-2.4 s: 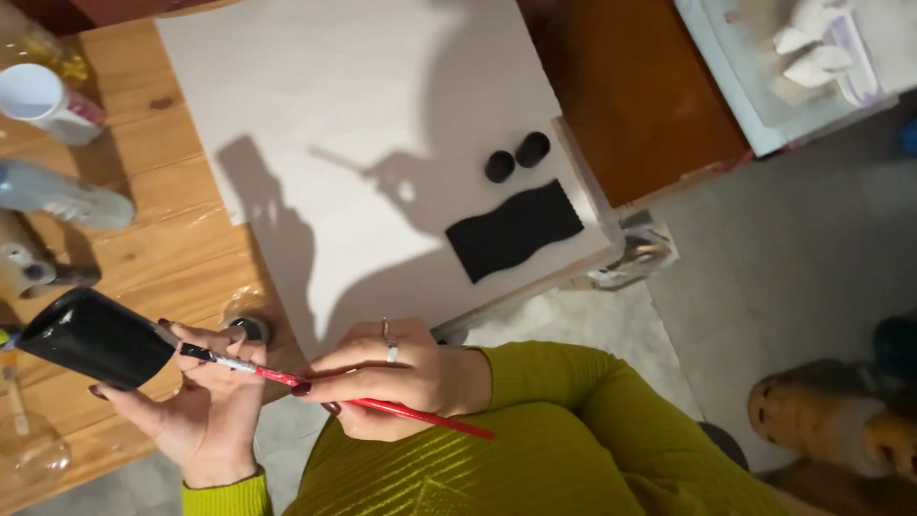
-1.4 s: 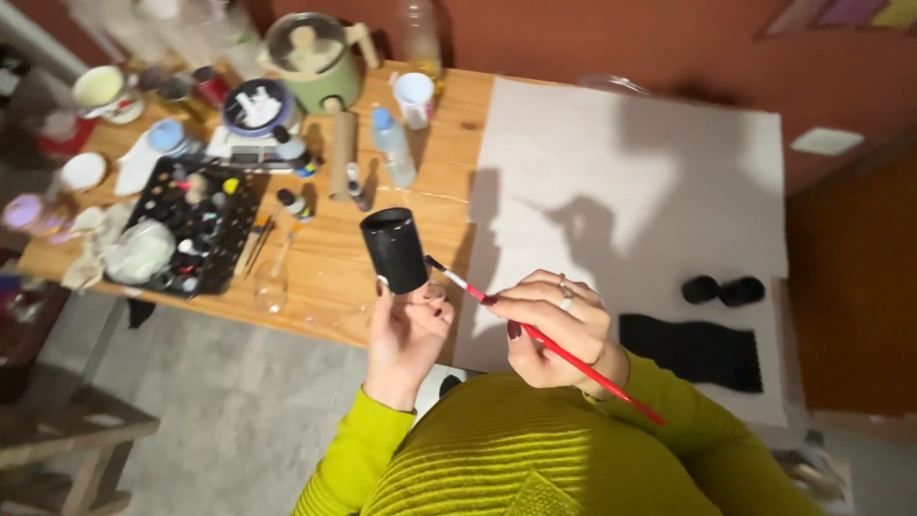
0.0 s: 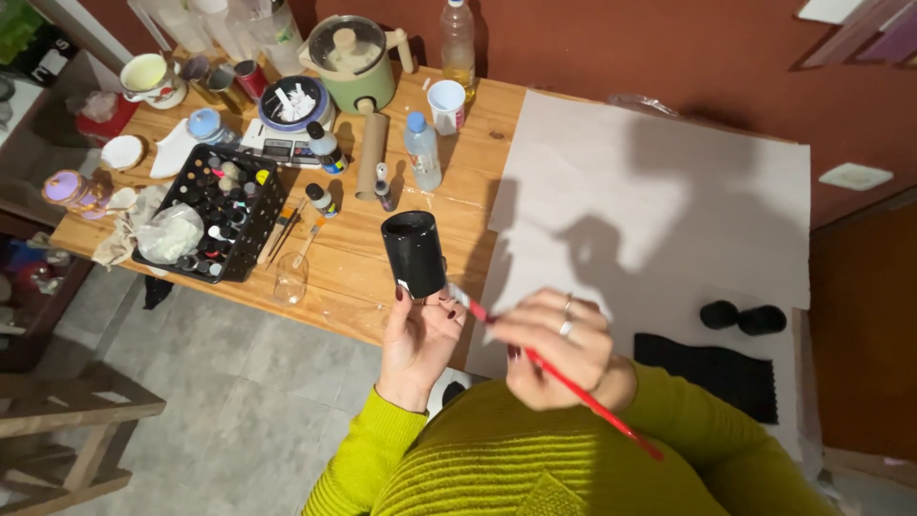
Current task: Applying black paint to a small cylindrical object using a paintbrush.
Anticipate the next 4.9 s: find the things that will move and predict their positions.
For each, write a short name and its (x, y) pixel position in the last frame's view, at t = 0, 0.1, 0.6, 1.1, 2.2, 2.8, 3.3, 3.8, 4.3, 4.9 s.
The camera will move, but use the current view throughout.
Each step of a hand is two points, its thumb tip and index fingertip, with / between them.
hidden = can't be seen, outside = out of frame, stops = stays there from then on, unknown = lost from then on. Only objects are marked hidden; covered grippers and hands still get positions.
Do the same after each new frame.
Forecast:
black painted cylinder: (414, 254) (412, 256) (422, 266) (423, 267) (431, 267) stops
red-handled paintbrush: (552, 371) (536, 348) (607, 179) (598, 155) (621, 329) (603, 334) (613, 325) (599, 311) (578, 313) (603, 272)
left hand: (397, 291)/(420, 272) (396, 294)/(424, 272) (395, 294)/(450, 283) (397, 296)/(450, 287) (410, 301)/(440, 276) (415, 302)/(436, 290) (415, 305)/(434, 290) (426, 302)/(431, 285) stops
right hand: (520, 337)/(500, 321) (508, 320)/(494, 296) (543, 222)/(531, 218) (515, 201)/(504, 195) (512, 283)/(521, 273) (500, 287)/(508, 277) (509, 279)/(517, 272) (486, 281)/(495, 269) (479, 276)/(489, 268) (494, 258)/(498, 249)

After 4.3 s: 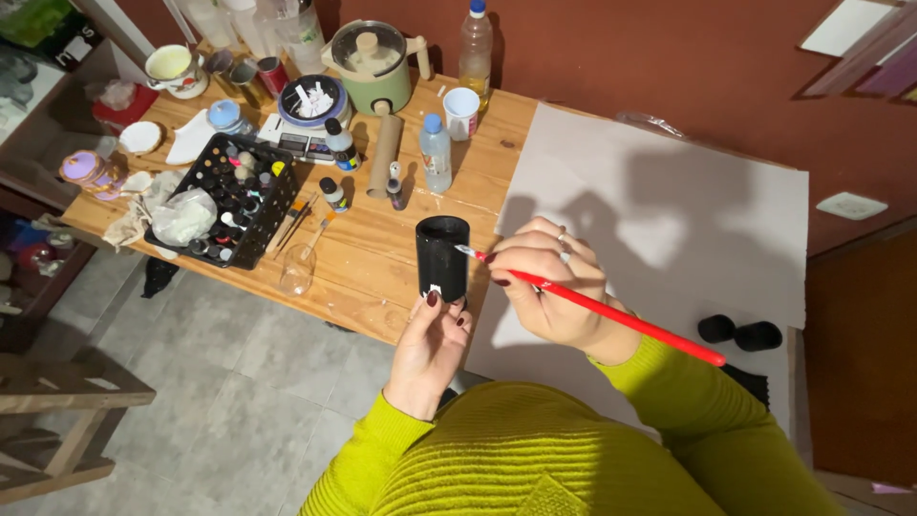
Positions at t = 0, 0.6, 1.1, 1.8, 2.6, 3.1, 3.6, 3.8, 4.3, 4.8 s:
black painted cylinder: (443, 258) (443, 259) (447, 258) (438, 250) (437, 253) (438, 254) (430, 248) (427, 249) (426, 252) (430, 242)
red-handled paintbrush: (587, 304) (613, 265) (559, 311) (556, 384) (580, 366) (566, 344) (557, 387) (563, 334) (571, 348) (558, 379)
left hand: (432, 297)/(437, 285) (434, 297)/(442, 283) (435, 296)/(441, 280) (427, 290)/(434, 282) (419, 285)/(443, 274) (414, 287)/(448, 274) (400, 273)/(453, 266) (399, 274)/(453, 270) (398, 271)/(449, 264) (402, 266)/(455, 263)
right hand: (492, 265)/(503, 257) (507, 249)/(512, 239) (483, 293)/(481, 286) (517, 353)/(505, 336) (543, 331)/(527, 313) (533, 312)/(520, 291) (521, 358)/(507, 340) (537, 302)/(525, 283) (539, 315)/(523, 301) (525, 345)/(511, 330)

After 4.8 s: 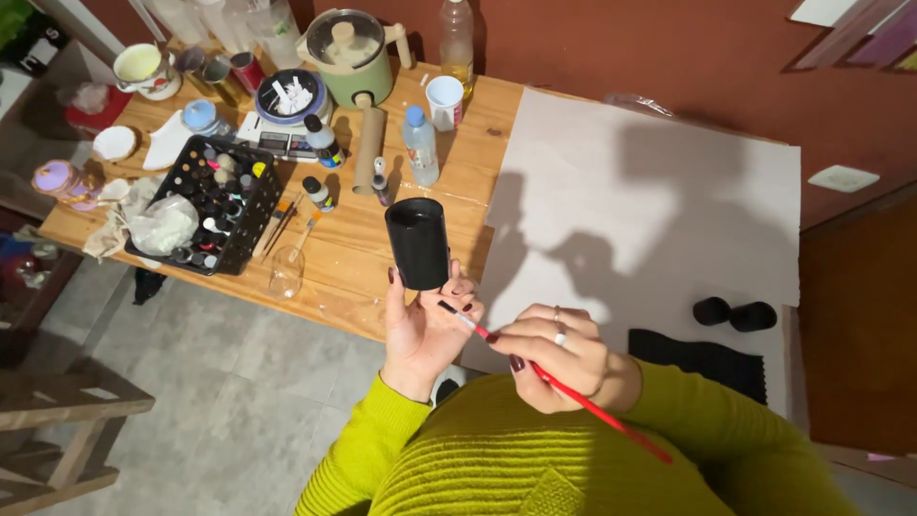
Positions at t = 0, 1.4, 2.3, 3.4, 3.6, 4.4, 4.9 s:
black painted cylinder: (418, 244) (580, 216) (604, 209) (595, 205) (594, 204) (478, 227) (446, 263)
red-handled paintbrush: (555, 381) (683, 345) (691, 373) (690, 367) (672, 365) (841, 309) (762, 289)
left hand: (391, 270)/(445, 263) (548, 232)/(587, 233) (575, 230)/(607, 219) (567, 228)/(599, 218) (565, 226)/(595, 216) (458, 265)/(482, 247) (427, 299)/(438, 276)
right hand: (520, 348)/(504, 334) (663, 309)/(658, 285) (674, 346)/(663, 316) (666, 334)/(655, 300) (655, 342)/(644, 313) (832, 299)/(817, 270) (748, 273)/(736, 257)

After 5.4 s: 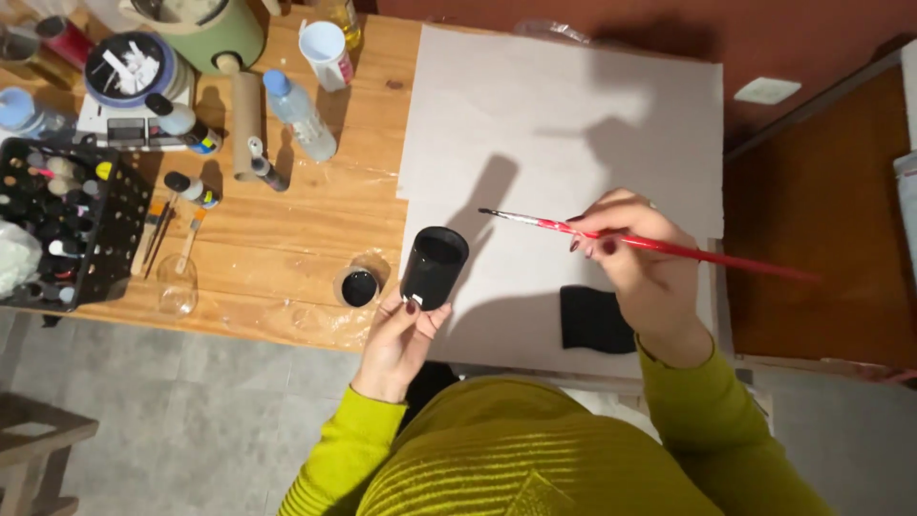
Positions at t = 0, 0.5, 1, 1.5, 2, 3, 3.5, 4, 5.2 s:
black painted cylinder: (433, 267) (408, 263) (466, 296) (471, 329) (471, 364) hidden hidden (479, 346) (484, 275)
red-handled paintbrush: (648, 244) (681, 255) (707, 261) (692, 284) (592, 292) (384, 367) (375, 363) (779, 182) (553, 203)
left hand: (413, 301)/(420, 277) (387, 298)/(426, 265) (412, 345)/(437, 325) (399, 326)/(458, 349) (402, 346)/(465, 379) (402, 357)/(459, 381) (409, 360)/(455, 380) (423, 388)/(432, 366) (439, 274)/(471, 260)
right hand: (607, 234)/(582, 230) (629, 241)/(620, 233) (669, 255)/(652, 250) (625, 297)/(613, 295) (529, 366)/(524, 362) (456, 410)/(433, 378) (458, 403)/(438, 376) (643, 222)/(639, 238) (510, 239)/(510, 239)

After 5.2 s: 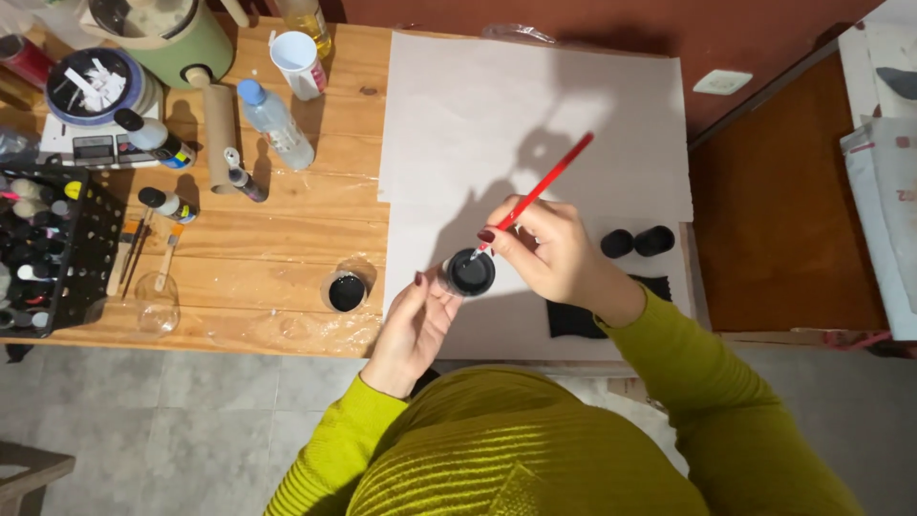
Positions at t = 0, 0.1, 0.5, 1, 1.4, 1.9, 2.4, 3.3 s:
black painted cylinder: (468, 272) (463, 264) (466, 264) (469, 263) (465, 262) (456, 261) (406, 273) (367, 289)
red-handled paintbrush: (532, 196) (531, 199) (537, 203) (528, 205) (526, 206) (532, 199) (489, 230) (454, 259)
left hand: (424, 274)/(455, 259) (413, 264)/(455, 257) (418, 250)/(442, 258) (412, 244)/(449, 250) (398, 247)/(450, 249) (394, 252)/(463, 251) (367, 270)/(403, 255) (344, 304)/(374, 267)
right hand: (493, 234)/(493, 234) (491, 234)/(491, 232) (496, 239)/(496, 237) (495, 237)/(490, 237) (491, 242)/(484, 242) (488, 244)/(481, 242) (442, 277)/(431, 273) (403, 300)/(392, 296)

